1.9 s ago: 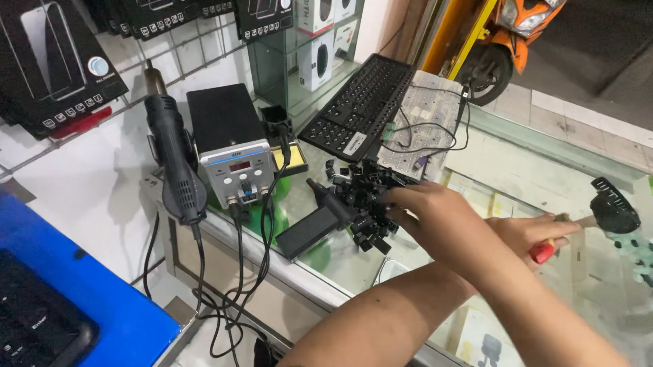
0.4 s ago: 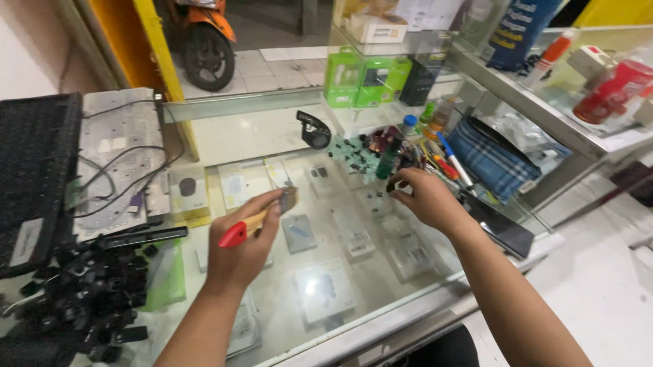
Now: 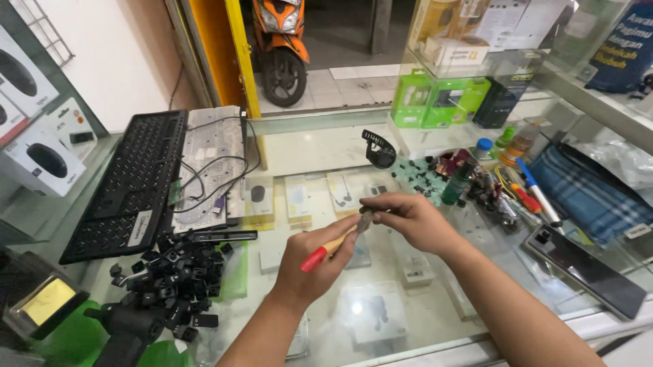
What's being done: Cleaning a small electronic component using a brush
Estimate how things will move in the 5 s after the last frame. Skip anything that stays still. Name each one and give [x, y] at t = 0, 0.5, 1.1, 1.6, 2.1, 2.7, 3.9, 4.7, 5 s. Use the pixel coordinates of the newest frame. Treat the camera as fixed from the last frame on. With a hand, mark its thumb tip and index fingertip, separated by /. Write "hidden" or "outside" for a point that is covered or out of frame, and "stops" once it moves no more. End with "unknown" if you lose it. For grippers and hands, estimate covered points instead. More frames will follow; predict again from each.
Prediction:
wooden paintbrush with red tip: [337, 243] [352, 251] [352, 249] [346, 246] [344, 246] [352, 253] [353, 250] [338, 243] [335, 244]
small black keycap: [366, 211] [375, 215] [380, 216] [384, 214] [381, 216] [379, 219] [381, 213] [382, 215] [385, 218]
left hand: [354, 236]/[363, 218] [371, 244]/[377, 218] [367, 246]/[375, 224] [366, 241]/[372, 219] [366, 240]/[370, 215] [373, 248]/[379, 227] [370, 245]/[374, 231] [356, 235]/[358, 216] [355, 232]/[359, 213]
right hand: [374, 216]/[363, 201] [380, 221]/[368, 209] [386, 221]/[370, 208] [390, 219]/[375, 207] [387, 223]/[372, 210] [386, 224]/[372, 212] [388, 220]/[375, 206] [385, 222]/[374, 208] [384, 226]/[374, 214]

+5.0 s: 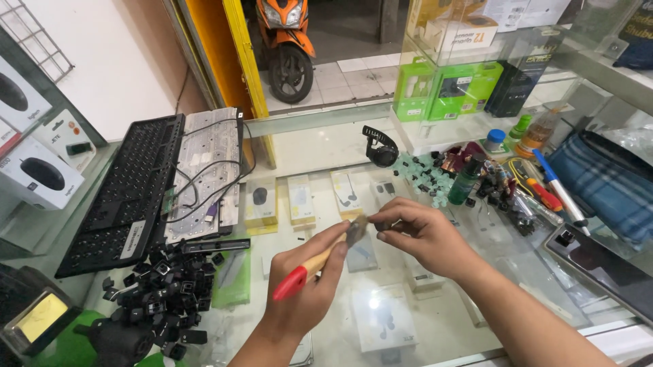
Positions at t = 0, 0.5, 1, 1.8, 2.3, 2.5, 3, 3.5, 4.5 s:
wooden paintbrush with red tip: [320, 260] [324, 260] [337, 273] [334, 272] [346, 249] [329, 231] [323, 241] [310, 239] [301, 239]
small black keycap: [381, 226] [381, 229] [380, 234] [381, 231] [392, 231] [397, 199] [157, 273] hidden hidden
left hand: [342, 247]/[347, 225] [342, 248]/[346, 225] [357, 265]/[368, 240] [361, 265]/[367, 234] [354, 255]/[365, 232] [322, 237]/[337, 206] [321, 234]/[326, 216] [316, 238]/[323, 214] [317, 232]/[322, 215]
right hand: [380, 235]/[369, 222] [380, 235]/[381, 227] [385, 242]/[377, 233] [383, 241]/[379, 199] [390, 235]/[381, 195] [397, 201]/[393, 185] [165, 283]/[159, 273] [255, 365]/[222, 344] [518, 219]/[523, 210]

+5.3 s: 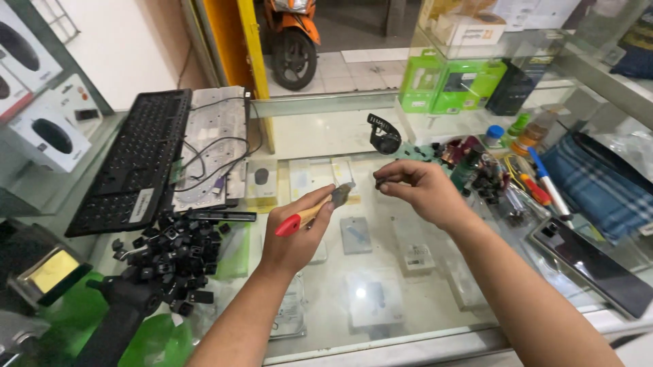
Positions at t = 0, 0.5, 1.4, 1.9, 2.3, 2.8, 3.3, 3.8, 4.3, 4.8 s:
wooden paintbrush with red tip: [313, 210] [333, 231] [341, 239] [343, 239] [337, 235] [319, 227] [319, 228] [335, 233] [335, 230] [333, 208]
small black keycap: [381, 183] [372, 194] [374, 194] [374, 196] [375, 203] [359, 214] [369, 198] [371, 196] [371, 196] [386, 191]
left hand: [329, 205]/[334, 186] [348, 217]/[357, 199] [357, 223]/[364, 201] [356, 225]/[361, 206] [356, 222]/[360, 202] [330, 213]/[336, 206] [338, 214]/[347, 208] [354, 220]/[360, 210] [350, 221]/[357, 214] [332, 214]/[342, 187]
right hand: [384, 188]/[377, 173] [374, 201]/[372, 161] [379, 195]/[369, 188] [380, 194]/[370, 187] [379, 199]/[373, 157] [366, 210]/[361, 169] [377, 197]/[361, 190] [379, 196]/[363, 181] [378, 196]/[363, 185] [393, 205]/[388, 178]

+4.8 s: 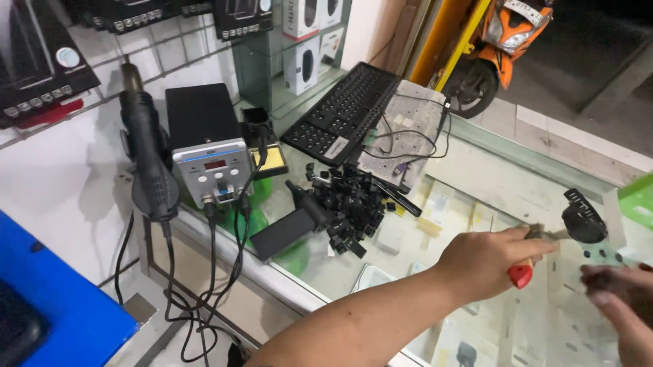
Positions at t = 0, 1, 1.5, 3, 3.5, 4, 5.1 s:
wooden paintbrush with red tip: [527, 260] [508, 253] [517, 255] [546, 300] [560, 304] [563, 314] [561, 309]
small black keycap: hidden hidden outside [594, 279] [584, 281] [588, 286] [577, 294]
left hand: [521, 264]/[555, 249] [518, 254]/[535, 241] [532, 261]/[548, 252] [571, 308]/[585, 303] [587, 306]/[611, 294] [592, 309]/[622, 299] [583, 312]/[607, 304]
right hand: [594, 299]/[609, 271] [463, 341]/[448, 317] outside [600, 284]/[583, 265] [588, 286]/[573, 270] [591, 288]/[578, 278] [581, 297]/[575, 286]

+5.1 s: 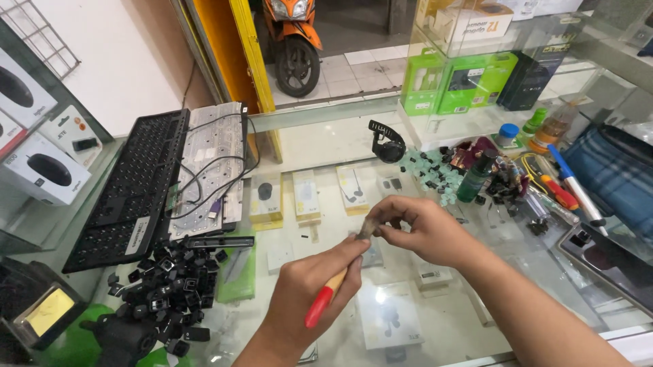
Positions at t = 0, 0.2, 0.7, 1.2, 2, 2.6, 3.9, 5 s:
wooden paintbrush with red tip: [340, 274] [343, 275] [342, 273] [338, 274] [331, 271] [324, 263] [342, 223] [312, 233]
small black keycap: [375, 229] [375, 225] [373, 222] [373, 223] [373, 214] [368, 227] [343, 272] hidden
left hand: [358, 262]/[366, 244] [359, 266]/[370, 246] [358, 264]/[366, 252] [356, 264]/[367, 249] [352, 258]/[360, 233] [349, 252]/[361, 243] [344, 233]/[354, 206] [326, 224]/[330, 204]
right hand: [379, 229]/[371, 225] [384, 227]/[369, 222] [378, 225]/[364, 218] [378, 226]/[361, 216] [380, 215]/[358, 207] [373, 233]/[363, 223] [353, 277]/[338, 263] [544, 231]/[541, 208]

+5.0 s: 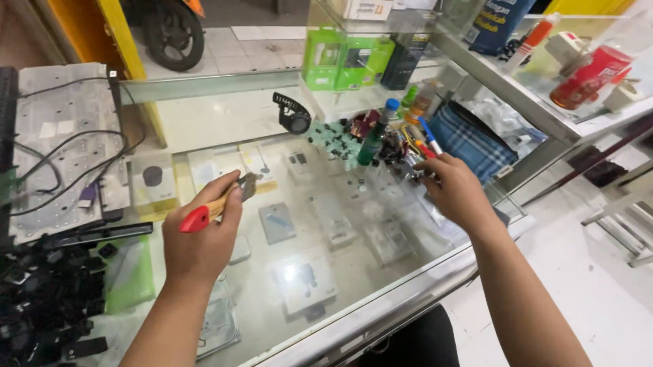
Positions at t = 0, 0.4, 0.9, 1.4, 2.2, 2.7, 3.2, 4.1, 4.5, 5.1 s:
wooden paintbrush with red tip: [220, 205] [216, 203] [208, 198] [257, 216] [265, 221] [265, 226] [267, 225] [263, 223] [250, 229] [261, 230]
small black keycap: hidden [400, 169] [289, 177] [291, 181] [295, 180] [296, 178] [295, 182] [294, 185] [293, 185] [297, 189]
left hand: [235, 194]/[237, 174] [231, 190]/[233, 172] [227, 188]/[225, 169] [276, 209]/[271, 182] [280, 214]/[278, 192] [279, 214]/[279, 192] [280, 214]/[280, 192] [276, 212]/[276, 191] [274, 213]/[275, 194] [276, 214]/[279, 201]
right hand: [415, 183]/[413, 165] [395, 177]/[399, 167] [297, 175]/[281, 164] [289, 184]/[277, 183] [301, 178]/[290, 177] [300, 178]/[287, 176] [301, 179]/[285, 182] [298, 189]/[293, 180] [295, 188]/[285, 174] [300, 186]/[290, 170]

